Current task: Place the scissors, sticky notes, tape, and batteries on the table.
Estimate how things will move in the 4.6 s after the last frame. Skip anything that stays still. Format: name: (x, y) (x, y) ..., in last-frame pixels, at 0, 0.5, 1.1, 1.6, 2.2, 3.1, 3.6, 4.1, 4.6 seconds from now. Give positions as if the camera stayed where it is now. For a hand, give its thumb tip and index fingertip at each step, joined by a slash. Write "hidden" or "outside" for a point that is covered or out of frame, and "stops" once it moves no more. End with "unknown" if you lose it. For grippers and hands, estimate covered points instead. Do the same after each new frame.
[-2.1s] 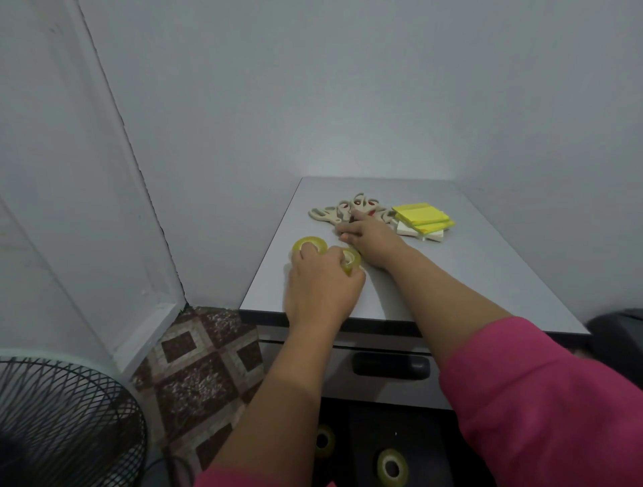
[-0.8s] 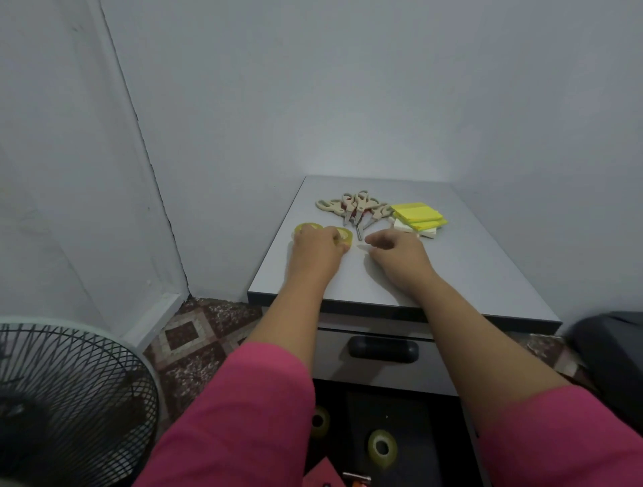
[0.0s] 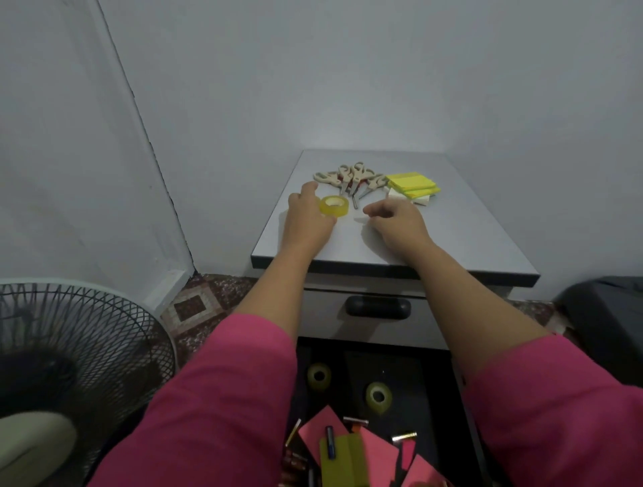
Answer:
yellowish clear tape roll: hidden outside outside (365, 447) (364, 448) (354, 454) (354, 438) (364, 308) (339, 224)
yellowish clear tape roll: hidden outside outside outside outside outside (344, 472) (360, 351) (331, 245)
two pink sticky note pads: (380, 458) (380, 458) (380, 458) (380, 458) (382, 463) outside (389, 458) (409, 340) (429, 218)
left hand: (330, 216)/(317, 182) (353, 296)/(355, 289) (329, 483)/(324, 468) outside outside/(363, 447) (331, 475)/(345, 459) (341, 462)/(355, 435) (361, 342)/(366, 305) (336, 238)/(339, 221)
right hand: (376, 218)/(362, 209) (387, 309)/(375, 307) outside/(424, 477) (414, 472)/(414, 451) (387, 479)/(395, 444) outside/(411, 468) (402, 461)/(397, 446) (427, 344)/(426, 326) (445, 213)/(454, 204)

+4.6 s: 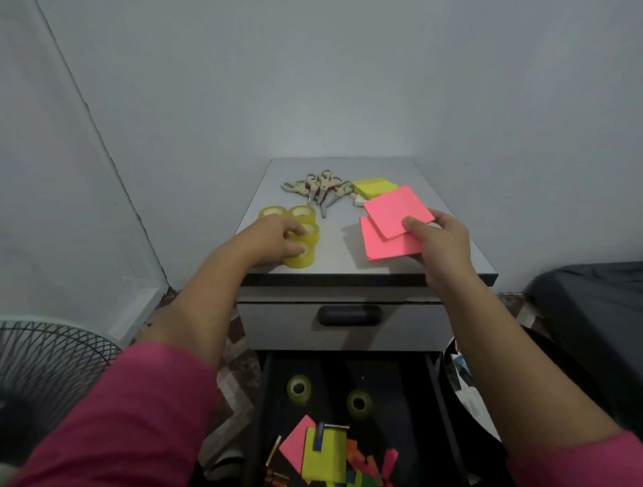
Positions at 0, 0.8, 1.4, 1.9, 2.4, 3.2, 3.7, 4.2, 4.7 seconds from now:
yellowish clear tape roll: (298, 255) (276, 233) stops
yellowish clear tape roll: (298, 389) (298, 389) (298, 389) (298, 389) (298, 389) (299, 387) (304, 393) (309, 400) (307, 403)
yellowish clear tape roll: (359, 404) (359, 404) (359, 404) (359, 404) (359, 404) (359, 401) (341, 413) (334, 411) (333, 412)
two pink sticky note pads: (395, 222) (378, 186) (372, 185) (376, 185) (375, 192) stops
yellow and pink sticky note pads: (323, 454) (323, 454) (323, 454) (323, 454) (323, 454) (323, 454) (323, 454) (318, 471) (319, 481)
left hand: (302, 248)/(305, 231) (270, 223)/(269, 224) (261, 218)/(266, 218) (261, 222)/(265, 217) (294, 297)/(300, 296) (301, 406)/(306, 386) (316, 420)/(329, 407) (331, 425)/(330, 406) (314, 430)/(327, 402)
right hand: (406, 218)/(415, 208) (392, 171)/(399, 179) (374, 197)/(384, 171) (360, 211)/(368, 188) (366, 334)/(357, 321) (368, 436)/(359, 397) (361, 427)/(353, 406) (319, 474)/(325, 440) (326, 462)/(328, 448)

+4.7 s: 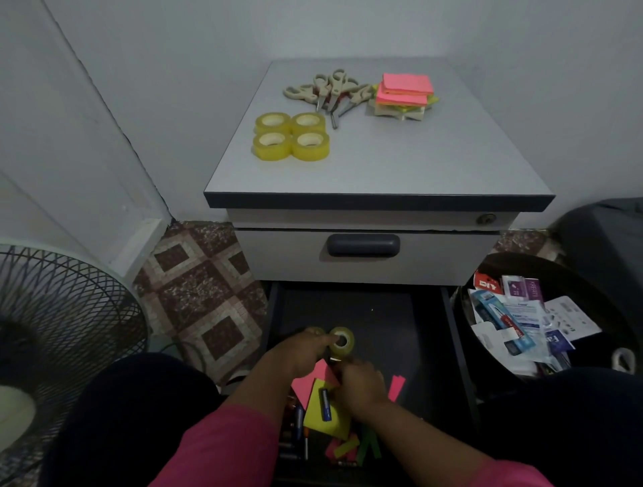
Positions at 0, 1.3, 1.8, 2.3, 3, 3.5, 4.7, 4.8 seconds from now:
yellowish clear tape roll: (314, 332) hidden (271, 143) (281, 116) (282, 146) (283, 165) (280, 160) (280, 160)
yellowish clear tape roll: (341, 341) (346, 294) (319, 153) (314, 114) (309, 123) (307, 129) stops
yellow and pink sticky note pads: (325, 405) (374, 334) (394, 212) (424, 108) (403, 80) stops
left hand: (321, 357)/(335, 332) (334, 302)/(342, 297) (293, 183)/(308, 155) (296, 143)/(301, 126) (306, 134)/(302, 127) (256, 128)/(269, 98) (266, 128)/(272, 113) (264, 122)/(269, 109)
right hand: (333, 386)/(334, 374) (385, 319)/(383, 323) (415, 199)/(400, 199) (441, 107)/(443, 105) (432, 69)/(428, 74) (336, 141)/(328, 103) (308, 149)/(318, 104) (308, 149)/(319, 100)

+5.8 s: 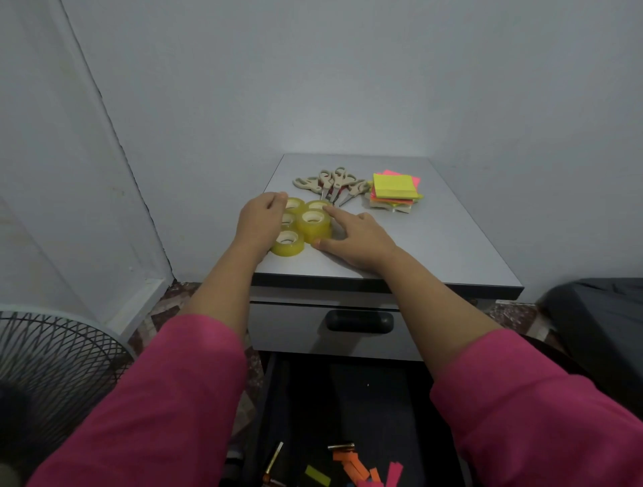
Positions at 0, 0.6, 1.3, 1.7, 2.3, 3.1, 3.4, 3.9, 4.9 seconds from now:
yellowish clear tape roll: (287, 243) (289, 244) (302, 248) stops
left hand: (282, 196)/(288, 200) (289, 232)/(296, 195) (305, 242)/(304, 190) (299, 238)/(302, 190) (287, 216)/(290, 195) (284, 217)/(291, 198) (285, 216)/(292, 198) (277, 214)/(279, 191) outside
right hand: (312, 237)/(325, 201) (313, 237)/(323, 204) (319, 239)/(328, 210) (339, 235)/(334, 212) (333, 237)/(334, 206) (328, 233)/(334, 203) (328, 233)/(334, 204) (341, 234)/(345, 202) outside

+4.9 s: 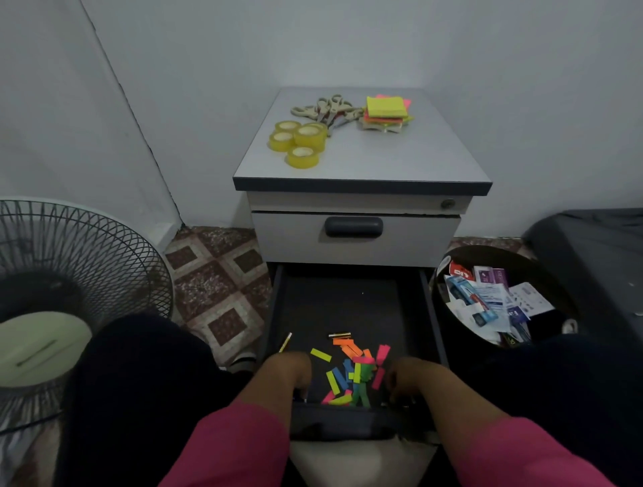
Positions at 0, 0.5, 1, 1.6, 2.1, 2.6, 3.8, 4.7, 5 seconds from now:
handful of blue and copper batteries: (285, 368) (285, 368) (285, 368) (285, 367) (285, 367) (334, 380) (340, 380) (337, 358) (337, 354)
handful of gold batteries: hidden hidden (372, 402) (376, 395) (366, 399) (364, 399) (360, 390) (362, 361) (360, 365)
right hand: (396, 398)/(393, 387) (388, 401)/(383, 396) (379, 396)/(378, 391) (375, 390)/(375, 378) (367, 390)/(368, 387) (372, 396)/(372, 391) (367, 377)/(369, 371) (365, 365)/(366, 365) (364, 373)/(366, 368)

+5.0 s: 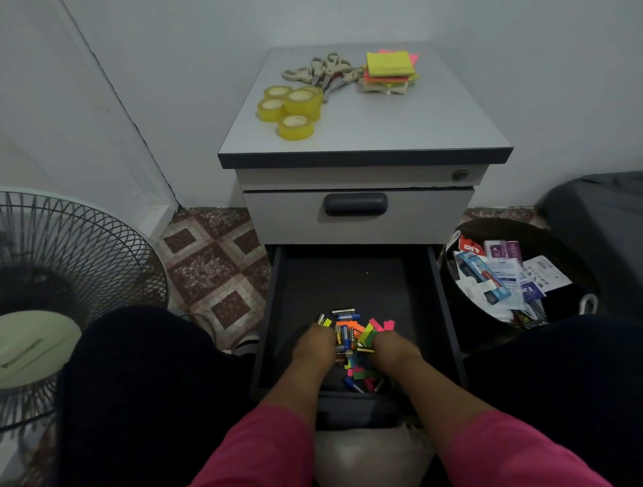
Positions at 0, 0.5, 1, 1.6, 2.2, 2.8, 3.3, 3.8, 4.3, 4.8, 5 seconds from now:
handful of blue and copper batteries: (342, 337) (339, 324) (338, 153) (347, 122) (337, 116) (329, 100) (331, 92) (331, 95) stops
handful of gold batteries: (366, 347) (367, 324) (370, 160) (372, 122) (356, 111) (342, 101) (346, 107) stops
left hand: (327, 354)/(326, 343) (336, 325)/(334, 325) (334, 160)/(331, 161) (359, 125)/(337, 121) (305, 93)/(310, 85) (310, 100)/(315, 88) (321, 115)/(332, 102) (328, 110)/(331, 103) (327, 112)/(328, 120) stops
right hand: (370, 356)/(372, 350) (367, 333)/(372, 342) (372, 171)/(369, 175) (367, 130)/(383, 136) (347, 133)/(332, 120) (333, 101)/(325, 87) (345, 121)/(345, 94) (345, 114)/(339, 101) (337, 113)/(343, 100) (341, 112)/(344, 101) (342, 110)/(345, 101)

